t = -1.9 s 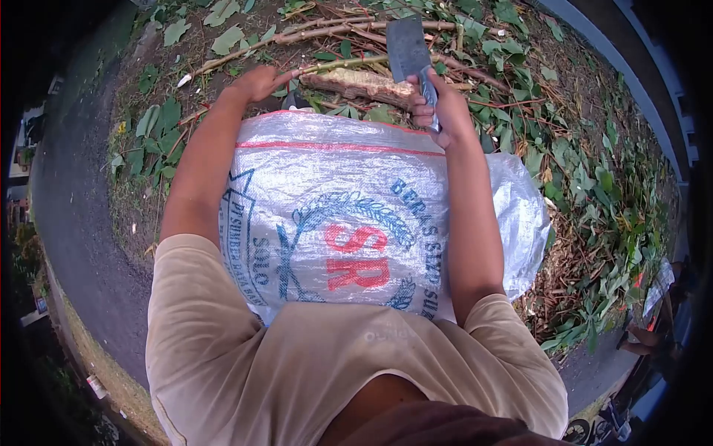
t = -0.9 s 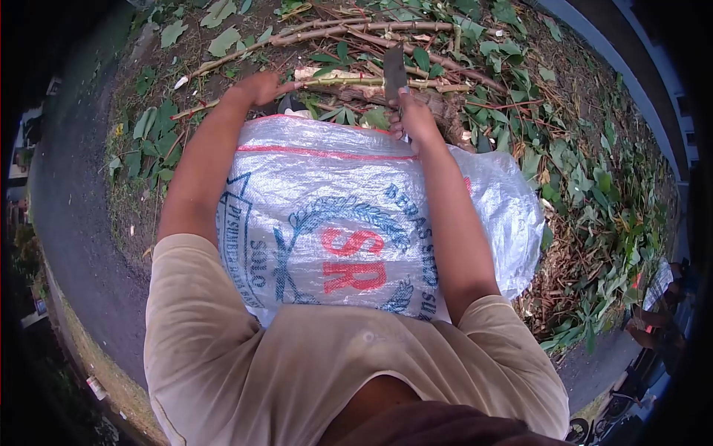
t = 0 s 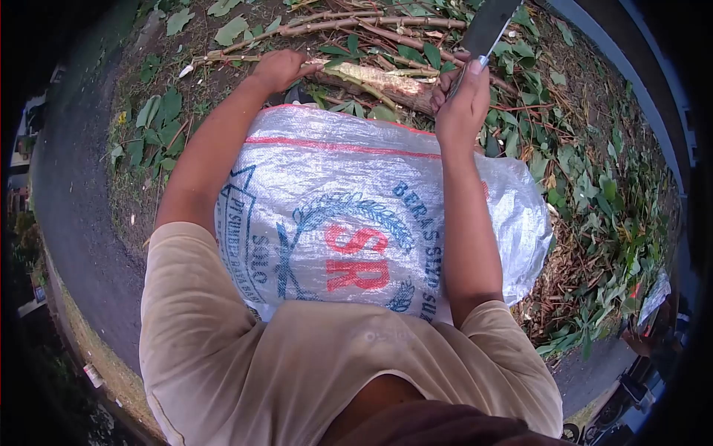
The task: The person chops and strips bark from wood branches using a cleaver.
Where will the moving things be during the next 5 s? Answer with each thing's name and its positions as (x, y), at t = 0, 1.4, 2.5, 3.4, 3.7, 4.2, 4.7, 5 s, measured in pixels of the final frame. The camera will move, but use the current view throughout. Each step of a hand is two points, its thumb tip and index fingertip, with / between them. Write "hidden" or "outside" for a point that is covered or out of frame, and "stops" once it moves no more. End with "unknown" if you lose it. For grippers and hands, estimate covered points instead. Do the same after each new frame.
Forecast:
steel cleaver: (481, 39) (400, 76) (465, 33) (410, 70) (450, 29) (445, 38) (452, 50) (418, 73)
thin greenish stem: (329, 71) (346, 73) (343, 62) (360, 80) (353, 86) (357, 47) (362, 73) (359, 72)
left hand: (319, 67)/(302, 62) (337, 67)/(315, 72) (337, 64)/(319, 63) (338, 79)/(325, 69) (321, 75)/(307, 80) (323, 51)/(314, 61) (321, 64)/(300, 73) (324, 62)/(301, 69)
right hand: (470, 65)/(448, 62) (402, 94)/(395, 108) (446, 70)/(431, 78) (415, 89)/(406, 106) (440, 69)/(425, 78) (448, 68)/(427, 81) (448, 75)/(430, 85) (416, 90)/(401, 104)

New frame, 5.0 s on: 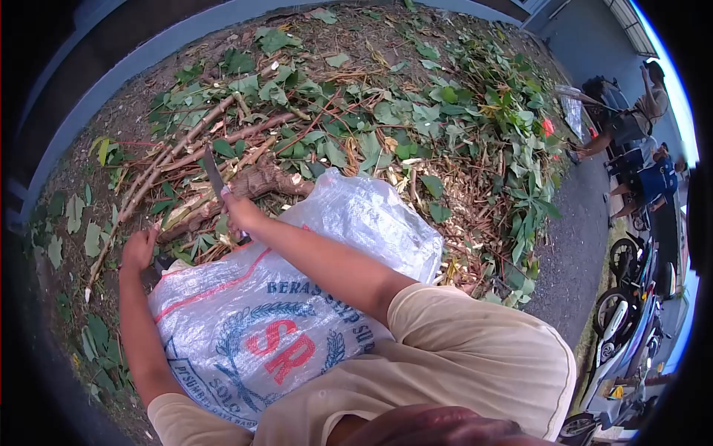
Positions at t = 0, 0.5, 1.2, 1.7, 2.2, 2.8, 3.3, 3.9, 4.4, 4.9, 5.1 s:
steel cleaver: (215, 178) (213, 138) (208, 182) (208, 154) (217, 147) (210, 141) (189, 149) (205, 139) (205, 193) (187, 217) (181, 199)
thin greenish stem: (184, 212) (187, 215) (188, 215) (183, 211) (187, 207) (198, 202) (197, 205) (200, 200) (182, 223) (191, 240) (187, 240)
left hand: (156, 227)/(149, 242) (166, 233)/(153, 242) (173, 233)/(160, 245) (171, 225)/(169, 231) (169, 226)/(166, 231) (177, 220)/(170, 223) (182, 222)/(173, 222) (182, 222)/(179, 219) (166, 220)/(154, 205) (157, 261)/(161, 254) (157, 262)/(159, 258)
right hand: (223, 193)/(224, 211) (226, 178)/(224, 187) (220, 197)/(227, 214) (218, 192)/(221, 190) (229, 162)/(217, 188) (218, 162)/(217, 186) (205, 172)/(209, 195) (215, 173)/(215, 196) (220, 198)/(225, 219) (203, 226)/(216, 244) (199, 218)/(212, 239)

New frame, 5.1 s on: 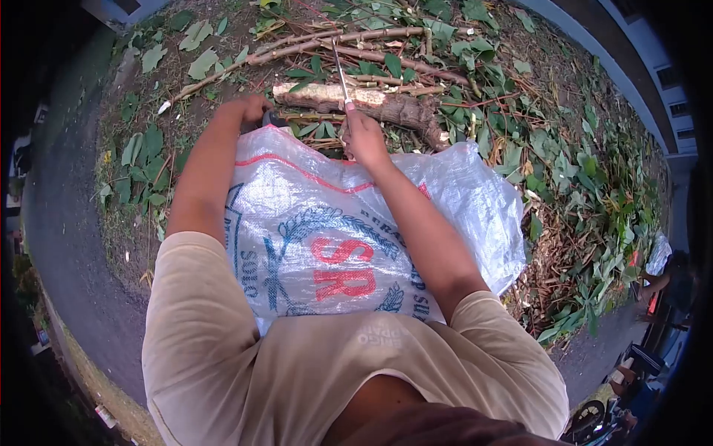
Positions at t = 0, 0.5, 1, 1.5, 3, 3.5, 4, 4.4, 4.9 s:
steel cleaver: (341, 78) (384, 61) (370, 81) (376, 90) (388, 49) (366, 77) (359, 83) (371, 56) (377, 31)
thin greenish stem: (306, 117) (327, 93) (330, 92) (336, 96) (351, 89) (345, 89) (343, 96) (350, 92) (353, 93)
left hand: (264, 117)/(267, 115) (287, 92)/(281, 89) (302, 92)/(286, 99) (324, 100)/(306, 103) (326, 99)/(326, 90) (330, 92)/(323, 94) (335, 107)/(326, 99) (339, 104)/(334, 99) (345, 94)/(340, 94)
right hand: (348, 106)/(343, 132) (386, 86)/(371, 107) (381, 96)/(368, 114) (389, 101)/(375, 117) (389, 82)/(375, 97) (371, 98)/(358, 115) (366, 101)/(355, 123) (371, 92)/(361, 111) (376, 79)/(363, 98)

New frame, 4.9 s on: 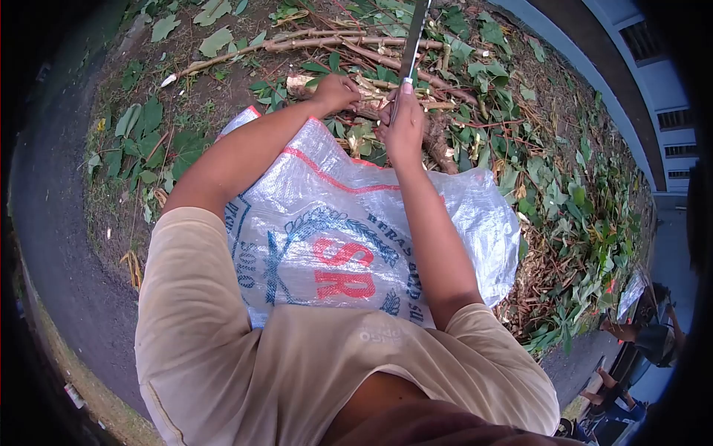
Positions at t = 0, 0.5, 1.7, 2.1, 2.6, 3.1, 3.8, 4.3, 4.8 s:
steel cleaver: (414, 42) (411, 56) (387, 71) (367, 88) (401, 98) (417, 106) (375, 111) (429, 99) (497, 90)
long brown branch with a yellow-green leaf: (256, 48) (256, 48) (256, 48) (256, 48) (256, 48) (256, 48) (187, 68) (212, 80) (237, 92)
left hand: (362, 96)/(357, 95) (361, 98)/(358, 96) (355, 100)/(353, 96) (268, 32)/(264, 35) (259, 74)/(256, 70) (359, 21)/(367, 10) (338, 8)/(331, 3) unknown
right hand: (404, 89)/(387, 105) (413, 88)/(394, 102) (395, 93)/(381, 112) (380, 106)/(369, 124) (407, 109)/(386, 118) (391, 108)/(381, 121) (340, 137)/(344, 139) unknown

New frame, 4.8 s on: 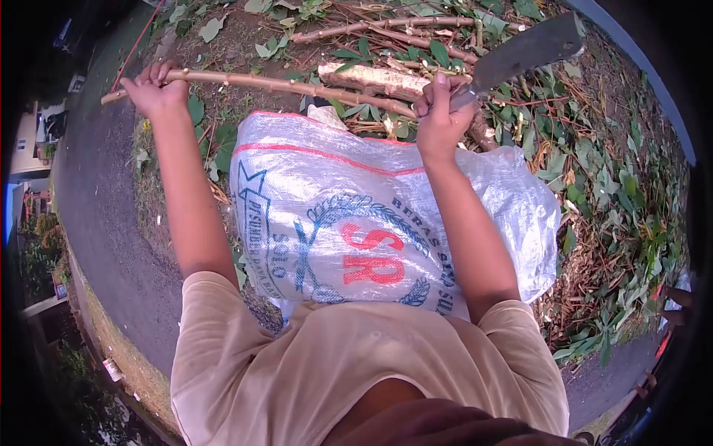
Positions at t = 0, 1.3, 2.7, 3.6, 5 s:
steel cleaver: (518, 56) (448, 47) (465, 11) outside (419, 87)
long brown branch with a yellow-green leaf: (273, 84) (294, 52) (306, 53) (301, 32) (318, 50)
left hand: (114, 88)/(137, 87) (122, 64)/(147, 62) (160, 55)/(176, 60) outside (219, 2)/(221, 21)
right hand: (432, 83)/(433, 96) (420, 91)/(422, 97) (443, 48)/(448, 60) (445, 48)/(451, 45) (401, 116)/(400, 125)

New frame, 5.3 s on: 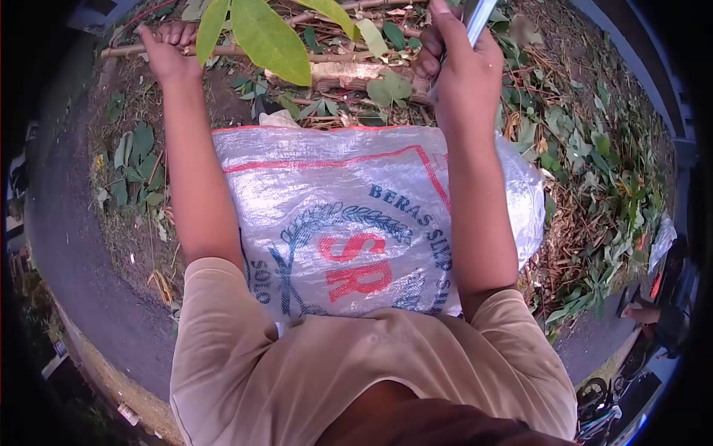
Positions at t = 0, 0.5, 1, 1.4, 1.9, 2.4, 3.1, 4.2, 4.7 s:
steel cleaver: (477, 17) outside (384, 34) (386, 35) outside outside outside outside outside
long brown branch with a yellow-green leaf: (317, 57) (246, 54) (280, 60) (274, 60) (252, 68) (255, 72) (259, 57) (262, 66) (255, 65)
left hand: (144, 27)/(163, 41) (134, 25)/(147, 53) (131, 37)/(147, 67) (137, 33)/(154, 63) (114, 49)/(134, 76) (115, 55)/(139, 78) (92, 76)/(133, 74) (125, 50)/(139, 71) (133, 45)/(141, 71)
right hand: (431, 15)/(429, 34) (439, 13)/(407, 42) (400, 70)/(384, 98) (400, 76)/(383, 94) (425, 19)/(403, 45) (384, 33)/(394, 53) (377, 29)/(391, 53) outside/(427, 14) (433, 19)/(407, 38)

